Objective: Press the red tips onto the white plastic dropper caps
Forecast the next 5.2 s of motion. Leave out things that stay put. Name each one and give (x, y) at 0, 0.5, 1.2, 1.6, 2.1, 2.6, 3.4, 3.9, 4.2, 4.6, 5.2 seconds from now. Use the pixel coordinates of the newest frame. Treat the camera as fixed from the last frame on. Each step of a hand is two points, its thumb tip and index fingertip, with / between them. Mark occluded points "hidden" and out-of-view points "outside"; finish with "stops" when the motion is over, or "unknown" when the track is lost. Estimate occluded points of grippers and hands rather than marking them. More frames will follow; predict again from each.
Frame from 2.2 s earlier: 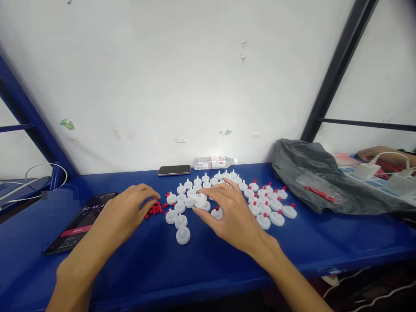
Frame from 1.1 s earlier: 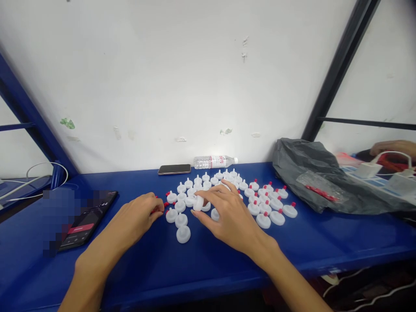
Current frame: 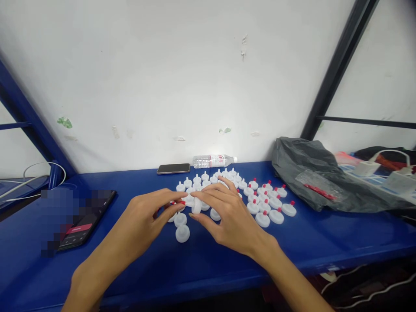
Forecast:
white dropper cap: (196, 205) (197, 208) (195, 210) (198, 208) (200, 217) hidden hidden hidden hidden hidden hidden
white dropper cap: (183, 233) (183, 233) (183, 233) (183, 233) (183, 233) (182, 234) (191, 214) (193, 213) (194, 213) (194, 213) (189, 212)
small red tip: (183, 204) hidden hidden (189, 204) (195, 213) hidden hidden hidden hidden hidden hidden
small red tip: hidden hidden hidden hidden hidden hidden (181, 214) (185, 213) (189, 217) (188, 213) hidden
left hand: (185, 203)/(187, 203) (186, 202)/(181, 226) (188, 203)/(179, 226) (155, 187)/(143, 214) (163, 207)/(159, 218) (162, 213)/(167, 212) (178, 216)/(183, 216) (186, 215)/(190, 216) (191, 218)/(194, 222) (190, 214)/(189, 213) (194, 220)/(197, 198)
right hand: (193, 214)/(189, 197) (194, 217)/(191, 201) (193, 215)/(187, 207) (196, 212)/(192, 206) (196, 216)/(195, 216) (184, 228)/(184, 221) (190, 220)/(187, 218) (188, 218)/(188, 213) (192, 215)/(188, 211) (191, 212)/(188, 211) (192, 218)/(186, 220)

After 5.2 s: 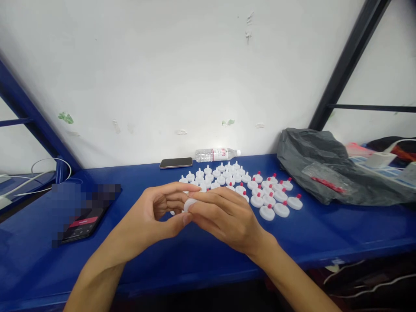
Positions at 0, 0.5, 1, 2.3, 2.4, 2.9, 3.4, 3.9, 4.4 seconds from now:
white dropper cap: (190, 205) (190, 205) (195, 228) (200, 223) stops
white dropper cap: (174, 208) (174, 208) (174, 208) (174, 208) (175, 209) (195, 196) stops
left hand: (195, 213)/(198, 191) (200, 209)/(200, 191) (149, 195)/(148, 199) (173, 203)/(175, 207) (172, 202)/(173, 206) (184, 195)/(185, 193) (181, 198)/(188, 192) (180, 199)/(188, 193) (181, 200)/(187, 197)
right hand: (194, 211)/(188, 214) (194, 210)/(190, 207) (189, 227)/(192, 227) (198, 206)/(192, 207) (198, 206)/(192, 206) (192, 202)/(189, 187) (199, 201)/(190, 187) (200, 201)/(189, 188) (204, 202)/(190, 190)

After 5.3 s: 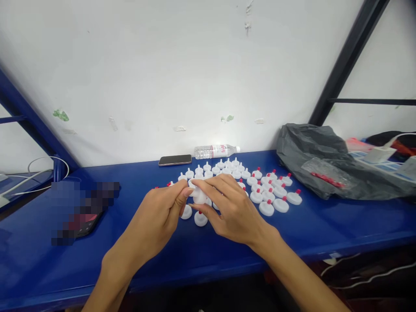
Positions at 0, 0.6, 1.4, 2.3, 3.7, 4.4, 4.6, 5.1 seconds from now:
white dropper cap: (198, 195) (197, 197) (226, 201) hidden hidden hidden hidden (233, 216)
white dropper cap: (186, 211) (186, 211) (186, 211) (186, 211) (193, 195) (184, 199) (184, 199) (233, 206)
small red tip: hidden hidden hidden (158, 195) hidden hidden hidden (235, 199)
left hand: (190, 189)/(181, 211) (191, 189)/(182, 211) (158, 203)/(159, 202) (167, 194)/(168, 198) (183, 196)/(184, 196) (195, 207)/(201, 185) (199, 210)/(201, 185) (165, 180)/(163, 182)
right hand: (194, 204)/(192, 185) (194, 207)/(191, 189) (222, 205)/(220, 204) (181, 229)/(181, 217) (194, 200)/(184, 204) (189, 210)/(184, 220) (191, 208)/(188, 221) (234, 203)/(230, 204)

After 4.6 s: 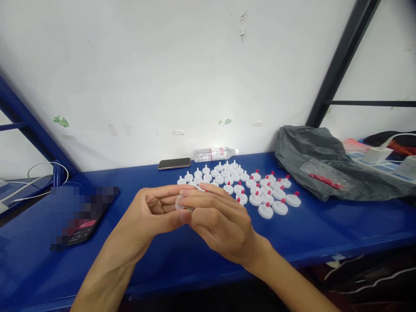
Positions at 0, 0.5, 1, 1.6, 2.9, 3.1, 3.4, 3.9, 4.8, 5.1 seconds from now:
white dropper cap: (181, 204) (232, 210) (249, 220) stops
white dropper cap: (181, 200) (181, 200) (181, 200) (182, 207) (206, 192) (205, 193) (202, 196) (199, 201) (195, 205) (194, 206)
left hand: (197, 215)/(199, 189) (163, 185)/(162, 187) (154, 188)/(156, 192) (178, 203)/(181, 204) (163, 206)/(165, 209) (165, 207)/(165, 213) (182, 201)/(185, 203) (183, 188)/(179, 188) (200, 209)/(207, 182) (203, 211)/(205, 182)
right hand: (189, 213)/(186, 226) (232, 207)/(228, 208) (251, 210)/(243, 211) (228, 203)/(226, 204) (203, 199)/(201, 184) (202, 200)/(200, 186) (197, 203)/(194, 188) (192, 209)/(190, 192) (192, 210)/(186, 198) (192, 209)/(186, 199)

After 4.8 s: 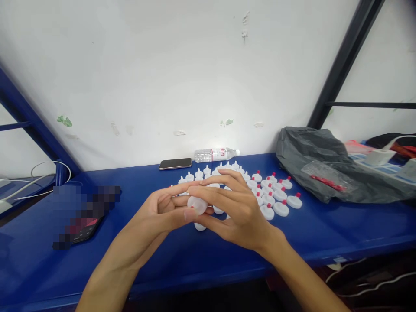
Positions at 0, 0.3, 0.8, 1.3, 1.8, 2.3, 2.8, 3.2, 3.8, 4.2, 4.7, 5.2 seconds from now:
white dropper cap: (200, 224) (200, 224) (200, 224) (200, 224) (200, 224) (200, 224) (200, 224) (200, 224) (200, 224) (204, 215) stops
white dropper cap: (197, 205) (196, 206) (222, 180) (301, 168) (301, 191) (295, 194) stops
white dropper cap: (191, 195) (191, 195) (191, 195) (191, 195) (191, 195) (191, 195) (191, 195) (191, 195) (186, 213) (186, 214) (195, 205) (199, 202)
small red tip: (200, 216) (200, 216) (200, 216) (200, 216) (200, 216) (200, 216) (200, 216) (200, 216) (200, 216) (204, 206) stops
small red tip: hidden hidden (222, 175) (249, 180) (274, 184) (299, 188) stops
left hand: (201, 209)/(209, 183) (204, 211)/(206, 183) (189, 187)/(189, 179) (150, 194)/(154, 190) (168, 203)/(173, 193) (168, 208)/(175, 201) (169, 205)/(172, 212) (170, 209)/(189, 187) (180, 203)/(184, 210) (183, 203)/(189, 209) (188, 199)/(193, 203) (193, 194)/(197, 193)
right hand: (193, 210)/(188, 198) (194, 209)/(188, 199) (220, 183)/(218, 175) (297, 162)/(302, 165) (297, 183)/(297, 188) (294, 176)/(295, 180) (225, 185)/(220, 184) (208, 200)/(205, 192) (203, 204)/(200, 202) (204, 208)/(203, 207) (193, 220)/(191, 200) (193, 210)/(193, 196)

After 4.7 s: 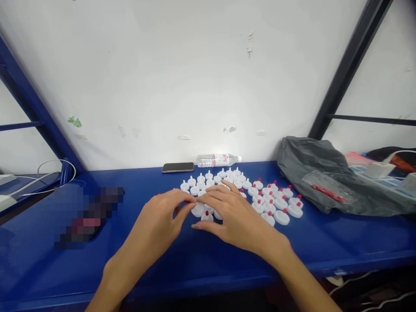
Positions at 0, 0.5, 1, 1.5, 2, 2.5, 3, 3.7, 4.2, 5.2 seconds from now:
white dropper cap: (198, 209) (202, 207) (205, 203) (199, 208) (213, 196) (255, 172) (250, 178) stops
white dropper cap: hidden hidden hidden hidden hidden hidden hidden hidden (228, 197) (226, 206)
small red tip: hidden (198, 199) (203, 197) (208, 195) (213, 192) (254, 165) (252, 167) (248, 172) stops
left hand: (191, 203)/(195, 207) (197, 198)/(201, 198) (201, 202)/(204, 184) (214, 209)/(219, 210) (199, 191)/(201, 189) (169, 195)/(170, 194) (163, 203)/(168, 203) (168, 208)/(174, 206) (166, 213)/(173, 207) (162, 213)/(165, 217)
right hand: (196, 223)/(194, 204) (196, 214)/(196, 200) (199, 209)/(199, 188) (196, 211)/(191, 197) (211, 198)/(209, 187) (252, 169)/(253, 170) (248, 173)/(250, 174) (247, 173)/(247, 175) (229, 190)/(230, 193) (212, 205)/(212, 205)

